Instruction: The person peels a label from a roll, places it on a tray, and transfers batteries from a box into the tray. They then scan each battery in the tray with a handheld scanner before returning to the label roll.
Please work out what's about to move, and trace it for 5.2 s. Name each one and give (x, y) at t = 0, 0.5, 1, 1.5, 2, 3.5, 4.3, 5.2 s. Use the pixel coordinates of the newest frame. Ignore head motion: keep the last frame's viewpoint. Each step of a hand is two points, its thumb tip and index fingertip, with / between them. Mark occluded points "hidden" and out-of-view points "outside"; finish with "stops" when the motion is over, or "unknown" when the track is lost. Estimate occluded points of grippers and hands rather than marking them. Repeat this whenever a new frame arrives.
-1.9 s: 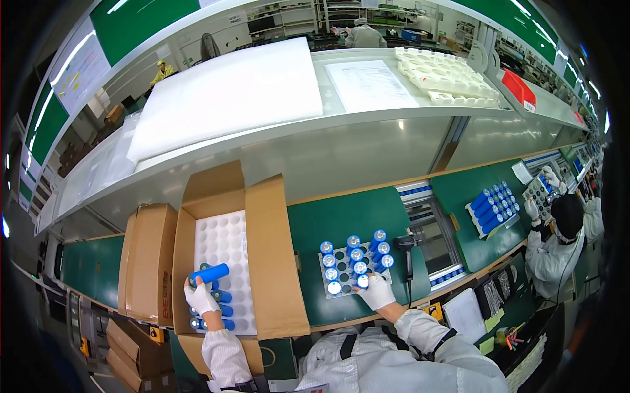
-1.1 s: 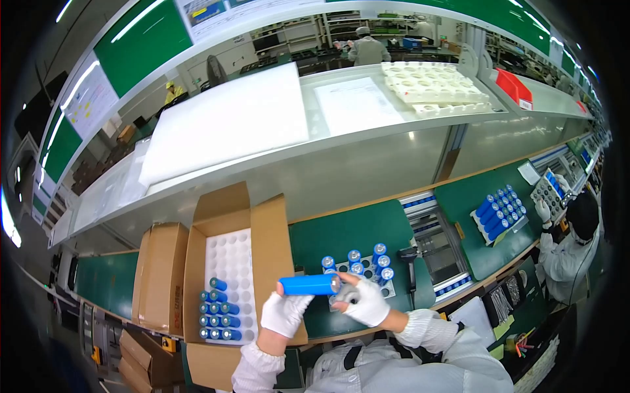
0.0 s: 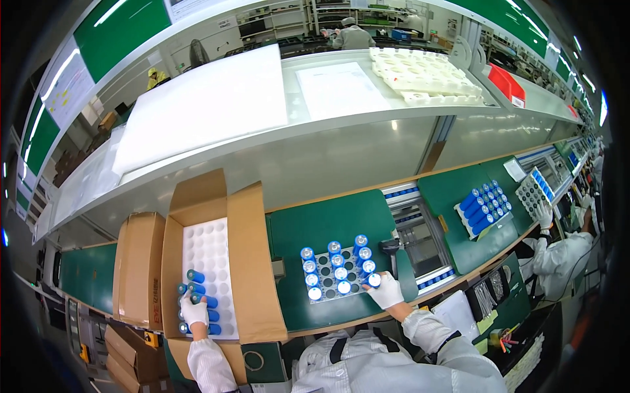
handheld barcode scanner: (390, 247) (390, 247) (392, 248) (395, 256) (346, 290) (368, 271) (360, 278) (324, 291)
blue cylindrical battery: (203, 300) (190, 281) (280, 249) (307, 247) (311, 247) (320, 251) stops
blue cylindrical battery: (195, 276) (195, 276) (195, 276) (195, 276) (195, 276) (195, 276) (190, 273) (281, 251)
left hand: (204, 300)/(192, 294) (161, 278)/(179, 269) (268, 219)/(279, 231) (301, 222)/(310, 231) (312, 227)/(315, 227) (257, 222)/(251, 218) (185, 269)/(178, 269) (277, 226)/(287, 233)
right hand: (363, 288)/(376, 276) (359, 287)/(376, 279) (388, 267)/(400, 254) (383, 275)/(387, 272) (352, 304)/(358, 289) (367, 287)/(371, 280) (359, 294)/(363, 284) (326, 309)/(325, 297)

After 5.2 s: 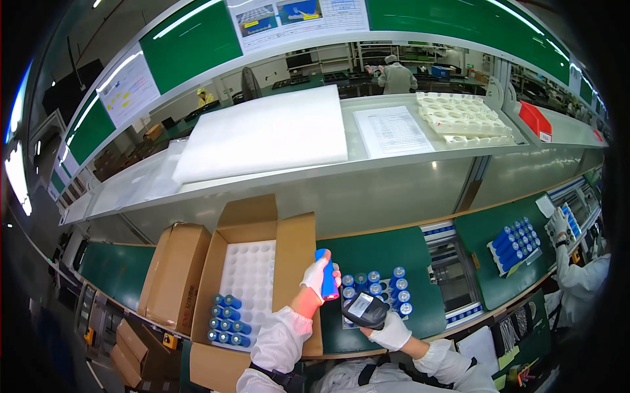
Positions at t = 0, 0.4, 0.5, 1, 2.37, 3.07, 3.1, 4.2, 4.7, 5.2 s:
handheld barcode scanner: (365, 310) (380, 314) (380, 314) (393, 309) (395, 307) (386, 294) (384, 293) (376, 316) (404, 302) (400, 305)
blue cylindrical battery: (327, 274) (343, 278) (345, 281) (356, 285) (361, 291) stops
blue cylindrical battery: (241, 327) (241, 327) (241, 327) (241, 327) (241, 327) (243, 327) (243, 327) (332, 286) (362, 301) (364, 302)
left hand: (324, 252)/(332, 260) (340, 256)/(348, 269) (344, 259)/(349, 269) (358, 273)/(352, 267) (361, 293)/(353, 285) (250, 332)/(234, 319) (250, 331)/(235, 321) (327, 262)/(332, 268) (367, 309)/(363, 293) (365, 311)/(356, 301)
right hand: (361, 331)/(361, 320) (375, 333)/(376, 322) (375, 333)/(376, 323) (386, 328)/(388, 318) (387, 324)/(389, 324) (380, 313)/(382, 310) (379, 312)/(381, 308) (377, 334)/(378, 323) (397, 318)/(399, 315) (392, 320)/(395, 318)

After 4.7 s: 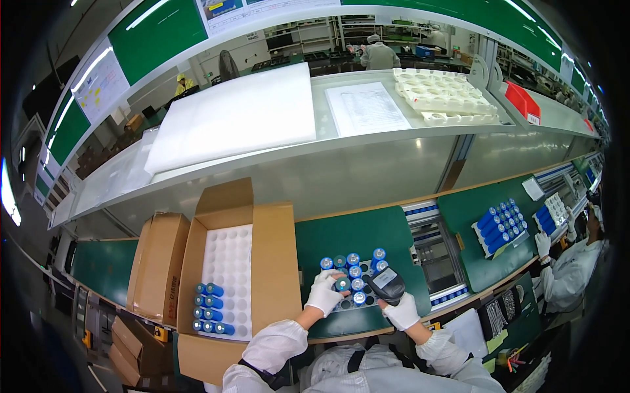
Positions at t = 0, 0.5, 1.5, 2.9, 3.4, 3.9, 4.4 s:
handheld barcode scanner: (386, 285) (382, 288) (371, 287) (351, 323) (362, 330) (370, 328) (379, 317)
blue cylindrical battery: (215, 290) (215, 290) (215, 287) (313, 286) (325, 301) (334, 300) (344, 301)
left hand: (348, 293)/(343, 276) (346, 295)/(337, 285) (221, 288)/(207, 283) (300, 264)/(302, 266) (306, 282)/(311, 285) (326, 281)/(321, 279) (349, 309)/(340, 297)
right hand: (379, 302)/(381, 298) (374, 304)/(377, 301) (364, 304)/(366, 297) (357, 341)/(359, 327) (370, 346)/(369, 333) (376, 342)/(377, 330) (380, 333)/(380, 324)

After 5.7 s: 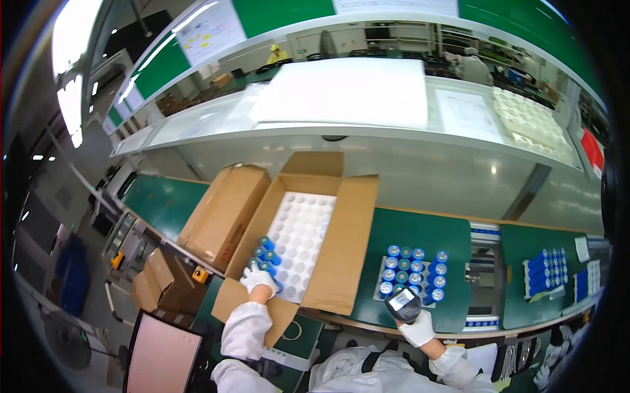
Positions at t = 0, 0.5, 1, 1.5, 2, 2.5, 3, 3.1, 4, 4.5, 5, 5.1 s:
handheld barcode scanner: (404, 305) (387, 313) (401, 321) (435, 316) (442, 314) (438, 315) (417, 312) (416, 316) (418, 305) (382, 304) (392, 308) (384, 307)
blue cylindrical battery: (275, 285) (285, 262) (389, 262) (427, 245) (421, 257) (422, 257) stops
blue cylindrical battery: (270, 259) (270, 259) (270, 259) (270, 259) (270, 259) (270, 259) (270, 259) (270, 259) (254, 259) (247, 259) (276, 247) (290, 248)
left hand: (279, 290)/(260, 271) (269, 235)/(289, 242) (399, 236)/(398, 245) (430, 249)/(428, 234) (421, 262)/(420, 247) (424, 263)/(420, 249) (413, 261)/(417, 243) (418, 263)/(423, 247) (294, 235)/(287, 224) (268, 260)/(260, 250) (251, 235)/(267, 237) (266, 230)/(284, 232)
right hand: (397, 319)/(401, 313) (386, 330)/(389, 318) (400, 336)/(408, 322) (427, 333)/(434, 321) (434, 330)/(440, 318) (428, 333)/(434, 322) (411, 329)/(415, 320) (410, 334)/(415, 324) (405, 318)/(409, 311) (389, 322)/(394, 315) (384, 328)/(386, 316) (379, 327)/(381, 314)

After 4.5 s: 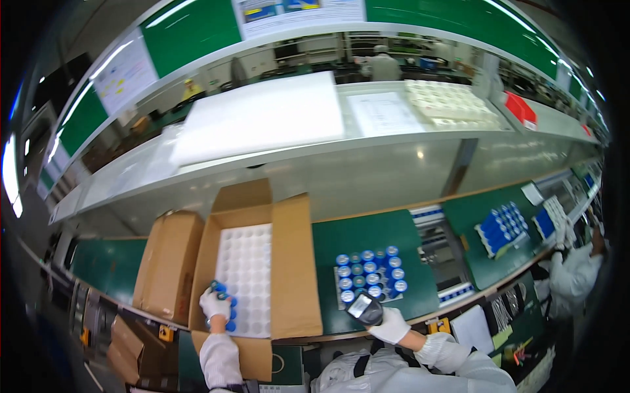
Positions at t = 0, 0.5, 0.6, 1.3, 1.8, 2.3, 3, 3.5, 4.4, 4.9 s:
handheld barcode scanner: (364, 309) (375, 311) (367, 311) (385, 301) (426, 297) (427, 297) (429, 299) (426, 301) (431, 304) (425, 302)
blue cylindrical battery: (222, 295) (249, 277) (262, 276) (361, 264) (402, 254) (399, 259) (400, 266) stops
left hand: (244, 292)/(233, 283) (221, 270)/(238, 269) (235, 262)/(253, 262) (344, 239)/(358, 250) (402, 260)/(393, 246) (400, 267)/(391, 253) (397, 275)/(389, 266) (398, 274)/(389, 267) (393, 257)/(392, 252) (390, 245)/(384, 235)
right hand: (376, 325)/(379, 317) (373, 331)/(372, 319) (368, 331)/(366, 319) (383, 322)/(382, 310) (416, 313)/(417, 307) (417, 313)/(418, 308) (420, 314)/(422, 311) (417, 317)/(419, 312) (421, 318)/(423, 314) (414, 318)/(416, 316)

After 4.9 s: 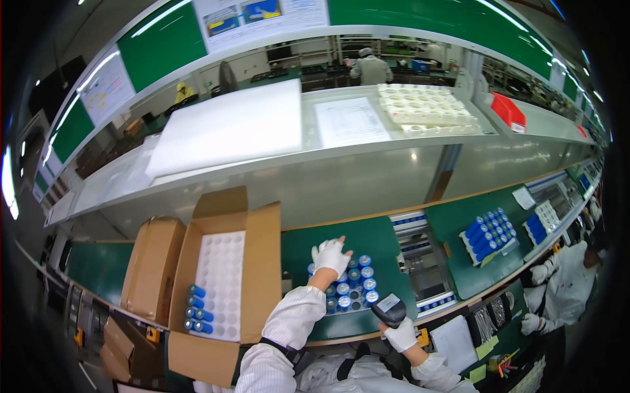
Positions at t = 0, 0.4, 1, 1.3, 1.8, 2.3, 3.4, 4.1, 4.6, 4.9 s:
handheld barcode scanner: (390, 309) (371, 301) (350, 311) (297, 329) (353, 324) (407, 300) (395, 298) (377, 304) (345, 316) (318, 334)
blue cylindrical battery: (204, 315) (201, 312) (198, 306) (208, 299) (307, 289) (355, 280) (362, 285) stops
blue cylindrical battery: (203, 327) (203, 327) (203, 327) (203, 327) (203, 327) (203, 327) (203, 327) (202, 324) (191, 316) (245, 302)
left hand: (348, 252)/(342, 242) (216, 282)/(207, 277) (204, 306)/(196, 300) (194, 282)/(206, 285) (303, 265)/(307, 268) (360, 286)/(352, 272) (317, 266)/(307, 262) (212, 329)/(202, 319) (177, 302)/(184, 302) (227, 284)/(241, 285)
right hand: (378, 326)/(381, 323) (364, 318)/(367, 314) (342, 328)/(343, 320) (304, 345)/(307, 332) (354, 337)/(355, 323) (398, 315)/(401, 309) (385, 316)/(388, 309) (370, 322)/(372, 316) (344, 332)/(343, 319) (323, 346)/(321, 330)

